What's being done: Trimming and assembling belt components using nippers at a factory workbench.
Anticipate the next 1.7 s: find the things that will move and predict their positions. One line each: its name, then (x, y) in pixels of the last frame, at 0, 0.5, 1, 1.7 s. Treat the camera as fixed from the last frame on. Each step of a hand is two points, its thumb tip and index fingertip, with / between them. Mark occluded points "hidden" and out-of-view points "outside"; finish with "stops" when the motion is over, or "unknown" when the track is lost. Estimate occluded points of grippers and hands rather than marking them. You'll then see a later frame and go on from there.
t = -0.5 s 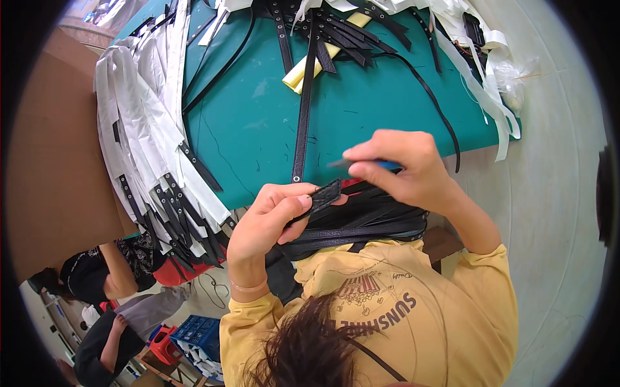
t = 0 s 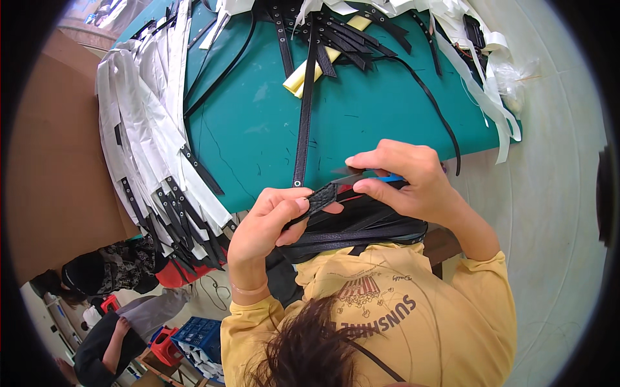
blue-handled thread nippers: (370, 176) (371, 179) (358, 190) (357, 193)
black leather belt strap: (319, 200) (320, 200) (323, 211) (323, 214)
left hand: (304, 198)/(333, 204) (305, 198)/(334, 200) (312, 205)/(339, 222) (311, 208)/(339, 227)
right hand: (360, 187)/(356, 166) (357, 186)/(353, 167) (353, 206)/(350, 189) (352, 207)/(348, 193)

